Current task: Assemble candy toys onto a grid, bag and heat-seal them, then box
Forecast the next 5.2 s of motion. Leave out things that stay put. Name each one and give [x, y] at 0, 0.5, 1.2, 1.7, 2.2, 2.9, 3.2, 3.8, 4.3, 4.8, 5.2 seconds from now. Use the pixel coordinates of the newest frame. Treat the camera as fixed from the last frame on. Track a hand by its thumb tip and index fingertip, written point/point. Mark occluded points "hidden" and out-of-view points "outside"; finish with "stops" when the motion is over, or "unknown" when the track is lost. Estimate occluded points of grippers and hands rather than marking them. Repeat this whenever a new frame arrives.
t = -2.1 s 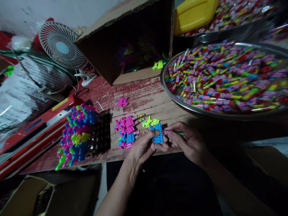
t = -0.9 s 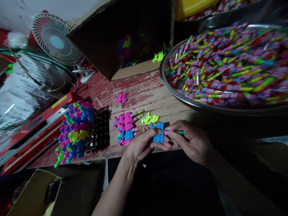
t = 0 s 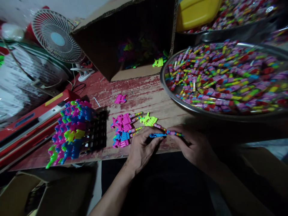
colorful candy stick: [175, 134] [168, 136] [169, 136] [169, 135] [167, 136] [166, 136] hidden hidden hidden hidden hidden
left hand: [164, 138]/[165, 136] [160, 139]/[162, 136] [160, 138]/[161, 136] [160, 138]/[161, 136] [160, 139]/[161, 136] [159, 139]/[162, 138] stops
right hand: [172, 137]/[167, 132] [168, 139]/[161, 134] [170, 140]/[164, 134] [169, 138]/[165, 133] [169, 139]/[163, 134] [164, 141]/[160, 135] [162, 141]/[158, 131] [165, 139]/[159, 133] [162, 143]/[157, 134] unknown

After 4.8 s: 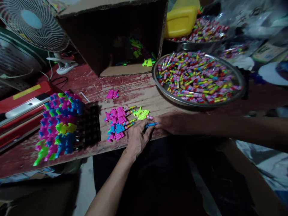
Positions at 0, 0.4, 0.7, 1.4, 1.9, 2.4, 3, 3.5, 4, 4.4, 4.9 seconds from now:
blue plastic toy topper: [152, 125] [152, 127] [153, 126] [153, 124] [146, 119] [144, 130] [138, 126] [148, 110] [125, 120] stops
colorful candy stick: hidden hidden hidden hidden [158, 114] [155, 127] [155, 122] [154, 118] [139, 127] stops
pink plastic toy topper: [113, 94] [113, 94] [113, 94] [113, 94] [113, 94] [113, 94] [113, 94] [113, 94] [113, 94] [113, 94] [115, 85]
left hand: [155, 126]/[155, 125] [153, 126]/[155, 126] [154, 126]/[155, 125] [155, 125]/[155, 125] [152, 116]/[150, 117] [153, 123]/[151, 130] [111, 123]/[106, 117] [120, 125]/[116, 113] [116, 131]/[114, 112] [110, 93]/[106, 93] [120, 83]/[115, 84]

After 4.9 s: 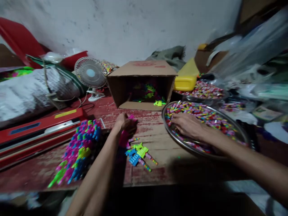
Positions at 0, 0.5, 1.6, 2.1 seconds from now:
pink plastic toy topper: [131, 119] [146, 158] [144, 146] [143, 154]
colorful candy stick: hidden hidden [158, 148] [155, 154]
left hand: [136, 119]/[131, 119] [140, 153]/[143, 147] [145, 139]/[146, 147] [148, 152]/[148, 158]

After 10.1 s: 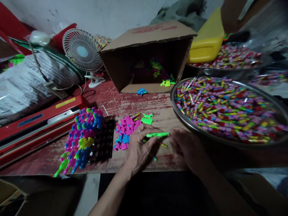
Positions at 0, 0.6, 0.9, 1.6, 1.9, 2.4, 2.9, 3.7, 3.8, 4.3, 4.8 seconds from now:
green plastic toy topper: [158, 135] [154, 137] [160, 141] [163, 149] [167, 149] [167, 149] [170, 152] [155, 137] [148, 135] stops
colorful candy stick: [169, 139] [168, 144] [171, 140] [176, 152] [181, 153] [180, 152] [183, 154] [164, 145] [161, 144] stops
left hand: [159, 137]/[162, 134] [157, 134]/[158, 142] [163, 140]/[162, 145] [174, 152]/[170, 152] [174, 150]/[177, 151] [173, 150]/[176, 155] [177, 154]/[177, 156] [157, 138]/[154, 138] [144, 123]/[141, 122] [150, 119]/[146, 117] [156, 114]/[156, 121]
right hand: [168, 132]/[169, 139] [162, 143]/[161, 148] [169, 143]/[165, 141] [173, 153]/[171, 154] [177, 151]/[175, 151] [177, 153]/[176, 155] [179, 154]/[179, 156] [180, 147]/[176, 143] [178, 147]/[175, 147] [205, 146]/[197, 147] [179, 108]/[181, 107]

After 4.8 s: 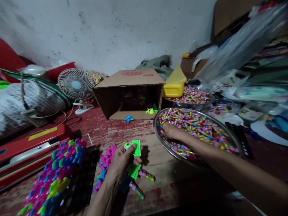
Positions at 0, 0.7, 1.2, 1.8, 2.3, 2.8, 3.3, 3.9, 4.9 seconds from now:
green plastic toy topper: [134, 148] [137, 166] [141, 170] [151, 177] [150, 177] [153, 177] [114, 184] [106, 141] hidden
colorful candy stick: hidden [153, 163] [153, 170] [164, 179] [165, 180] hidden hidden hidden hidden
left hand: [140, 143]/[141, 150] [140, 165]/[144, 168] [146, 168]/[150, 170] [157, 174]/[161, 181] [159, 175]/[161, 184] [160, 170]/[159, 174] [89, 184]/[91, 168] [80, 149]/[85, 142] [87, 154]/[94, 140]
right hand: [161, 134]/[163, 134] [154, 166]/[148, 162] [159, 174]/[151, 168] [166, 181]/[162, 177] [162, 182]/[159, 184] unknown

